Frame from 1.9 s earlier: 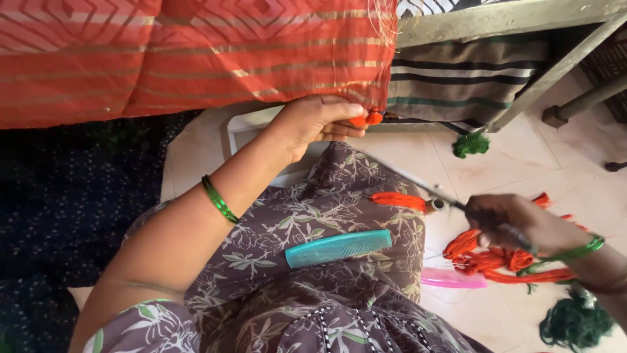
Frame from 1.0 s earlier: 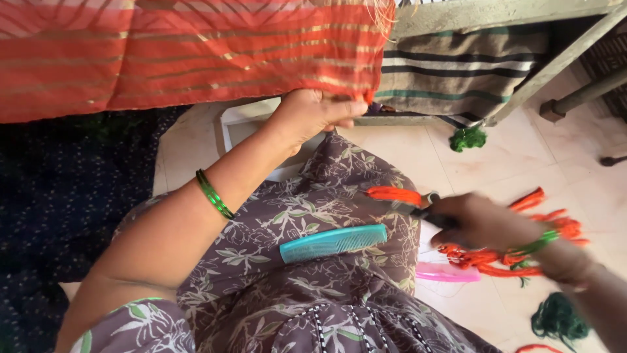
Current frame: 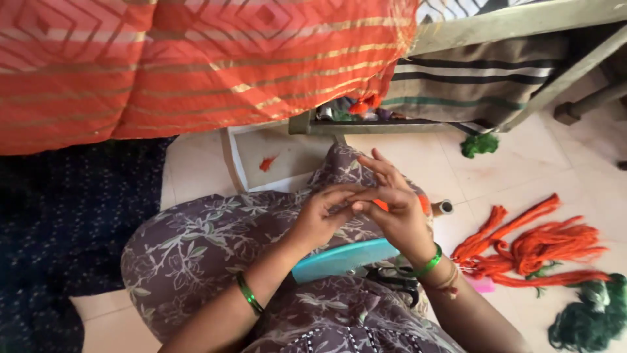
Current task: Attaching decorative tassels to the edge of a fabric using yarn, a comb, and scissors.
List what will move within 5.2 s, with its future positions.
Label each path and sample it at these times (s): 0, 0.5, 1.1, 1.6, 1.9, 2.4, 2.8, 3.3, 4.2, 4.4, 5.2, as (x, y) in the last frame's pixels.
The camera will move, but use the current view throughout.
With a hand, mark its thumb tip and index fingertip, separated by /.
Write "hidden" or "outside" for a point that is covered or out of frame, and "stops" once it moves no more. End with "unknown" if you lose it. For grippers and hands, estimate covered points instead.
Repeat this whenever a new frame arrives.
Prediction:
teal comb: (343, 259) (343, 259) (375, 244) (410, 180) (451, 176) (372, 211) (366, 214) (330, 268) stops
orange yarn bundle: (384, 204) (364, 197) (384, 203) (378, 218) (376, 211) (373, 208) (371, 207) (289, 197) (477, 177) (417, 179) hidden
orange fabric with gold stripes: (196, 67) (196, 67) (196, 67) (196, 67) (196, 67) (196, 67) (196, 67) (196, 67) (196, 67) (204, 59) (199, 79)
thin metal needle: hidden (290, 175) (314, 202) (323, 214) (303, 201) (302, 200) (296, 200) hidden hidden hidden hidden
left hand: (358, 208)/(362, 195) (304, 190)/(311, 186) (327, 215)/(327, 212) (331, 225)/(329, 228) (312, 217)/(312, 220) (309, 217)/(309, 220) (305, 218)/(303, 222) (289, 181)/(285, 184) (343, 167)/(333, 142) (350, 125)/(358, 113) (358, 165)/(364, 155)
right hand: (356, 209)/(353, 196) (425, 205)/(420, 208) (398, 250)/(398, 236) (422, 211)/(429, 210) (442, 206)/(449, 201) (404, 236)/(406, 220) (406, 230)/(404, 219) (406, 255)/(400, 230) (585, 141)/(561, 145) (417, 161)/(413, 154) (383, 153)/(376, 143)

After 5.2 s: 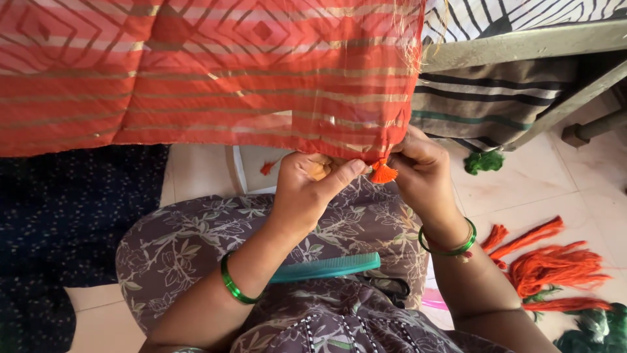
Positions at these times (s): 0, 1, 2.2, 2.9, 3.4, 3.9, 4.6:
orange yarn bundle: hidden hidden (353, 171) (451, 79) (360, 193) (344, 152) (360, 173)
orange fabric with gold stripes: (206, 76) (205, 71) (204, 73) (204, 73) (208, 69) (193, 60) (205, 61)
left hand: (356, 166)/(363, 156) (356, 157)/(362, 165) (350, 132)/(365, 129) (345, 137)/(357, 136) (356, 143)/(359, 142) (338, 154)/(341, 155) (356, 127)/(357, 114)
right hand: (382, 156)/(375, 145) (421, 131)/(425, 123) (394, 114)/(404, 113) unknown

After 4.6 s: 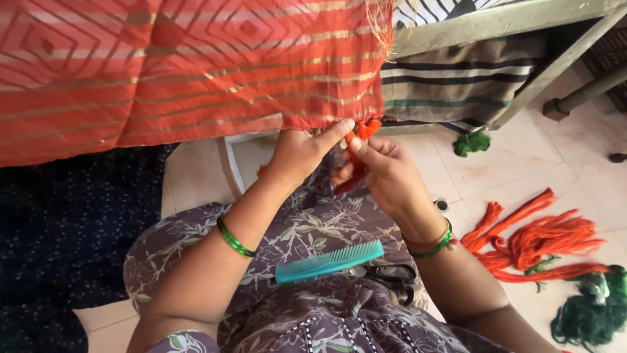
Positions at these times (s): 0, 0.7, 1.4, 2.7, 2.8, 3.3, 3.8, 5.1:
teal comb: (329, 262) (329, 262) (329, 262) (378, 185) (381, 137) (385, 152) (333, 262) (342, 265)
orange yarn bundle: (355, 169) (353, 150) (347, 138) (329, 155) (324, 163) (331, 152) (338, 152) (336, 166)
left hand: (347, 124)/(347, 110) (333, 143)/(347, 125) (340, 136)/(344, 142) (340, 109)/(344, 118) (339, 111)/(343, 119) (340, 113)/(343, 119) (344, 132)/(350, 138) (345, 133)/(349, 134)
right hand: (362, 142)/(346, 158) (354, 152)/(345, 171) (352, 120)/(346, 123) (402, 152)/(382, 153) (397, 144)/(381, 142) (392, 140)/(385, 136) (353, 260)/(340, 233) (357, 133)/(346, 135)

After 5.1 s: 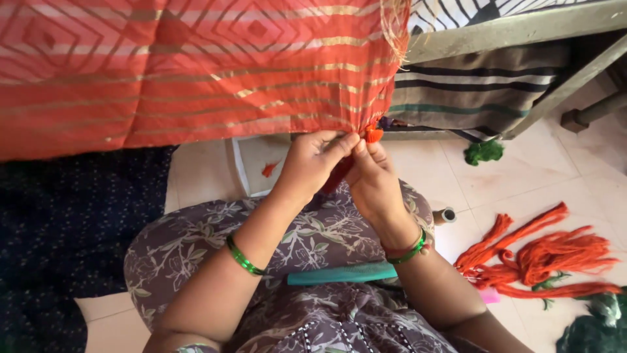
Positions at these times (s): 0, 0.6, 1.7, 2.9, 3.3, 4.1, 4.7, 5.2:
orange yarn bundle: (339, 173) (340, 163) (350, 156) (326, 173) (319, 176) (335, 176) (331, 164) hidden
orange fabric with gold stripes: (201, 71) (198, 68) (201, 84) (199, 83) (187, 84) (216, 78) (206, 78) (199, 78)
left hand: (350, 139)/(353, 140) (349, 136)/(348, 140) (346, 140)/(352, 144) (351, 149)/(353, 149) (332, 140)/(338, 131) (339, 150)/(345, 146) (336, 147)/(338, 141) (334, 144)/(332, 137)
right hand: (362, 140)/(351, 142) (472, 30)/(472, 34) (432, 165)/(426, 157) (370, 129)/(361, 127) (329, 121)/(317, 112) (361, 149)/(359, 138) (360, 153)/(357, 143) (347, 132)/(319, 128)

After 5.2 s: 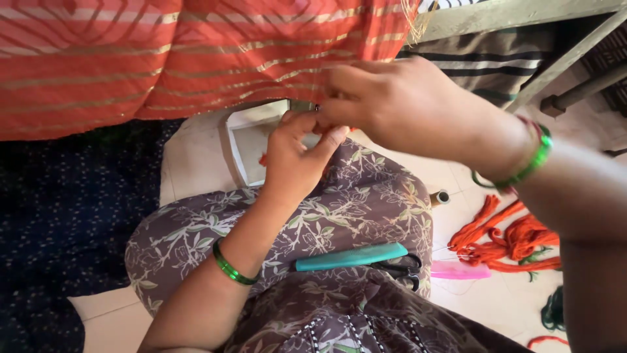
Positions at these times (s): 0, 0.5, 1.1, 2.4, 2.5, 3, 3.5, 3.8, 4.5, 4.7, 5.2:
orange yarn bundle: hidden hidden (316, 144) (336, 154) (343, 157) (355, 136) (349, 150) (347, 144) (342, 136) (338, 158) (331, 150)
orange fabric with gold stripes: (198, 57) (198, 55) (202, 55) (210, 46) (216, 44) (213, 53) (211, 51) (210, 52) (210, 51) (205, 51) (199, 30)
left hand: (341, 129)/(338, 122) (346, 135)/(345, 130) (343, 129)/(338, 125) (350, 130)/(350, 122) (354, 131)/(353, 123) (357, 137)/(345, 134) (354, 133)/(346, 128) (336, 120)/(330, 118) (356, 134)/(351, 135) (355, 134)/(353, 128) (359, 140)/(355, 136)
right hand: (357, 116)/(329, 110) (353, 128)/(351, 107) (352, 111)/(321, 105) (375, 122)/(378, 109) (376, 123)/(377, 115) (365, 123)/(363, 125) (364, 123)/(362, 123) (362, 123)/(363, 125) (358, 123)/(369, 122) (374, 135)/(372, 127) (509, 28)/(505, 20)

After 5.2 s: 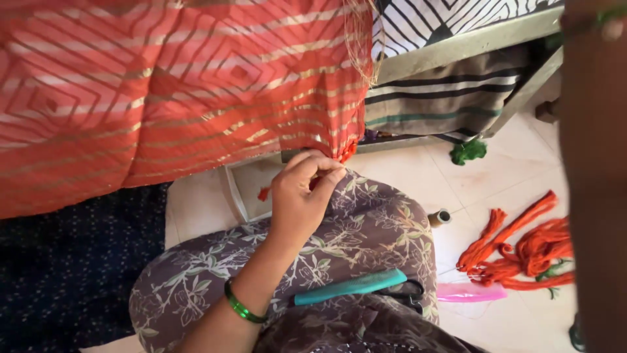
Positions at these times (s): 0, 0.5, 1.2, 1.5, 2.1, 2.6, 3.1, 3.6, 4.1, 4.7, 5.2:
orange yarn bundle: (315, 181) hidden hidden hidden hidden hidden (322, 183) (329, 163) (335, 169) (337, 165) hidden
orange fabric with gold stripes: (184, 90) (190, 85) (220, 83) (224, 82) (222, 86) (209, 80) (176, 97) (169, 101) (177, 101) (183, 102) (176, 93)
left hand: (340, 170)/(336, 167) (343, 169)/(340, 166) (347, 172)/(344, 169) (347, 172)/(343, 170) (346, 175)/(343, 172) (338, 171)/(336, 168) (328, 165)/(327, 164) (324, 166)/(323, 165) (334, 183)/(331, 179) (336, 177)/(345, 162) (343, 156)/(350, 137)
right hand: (463, 60)/(457, 53) (550, 84)/(548, 80) unknown

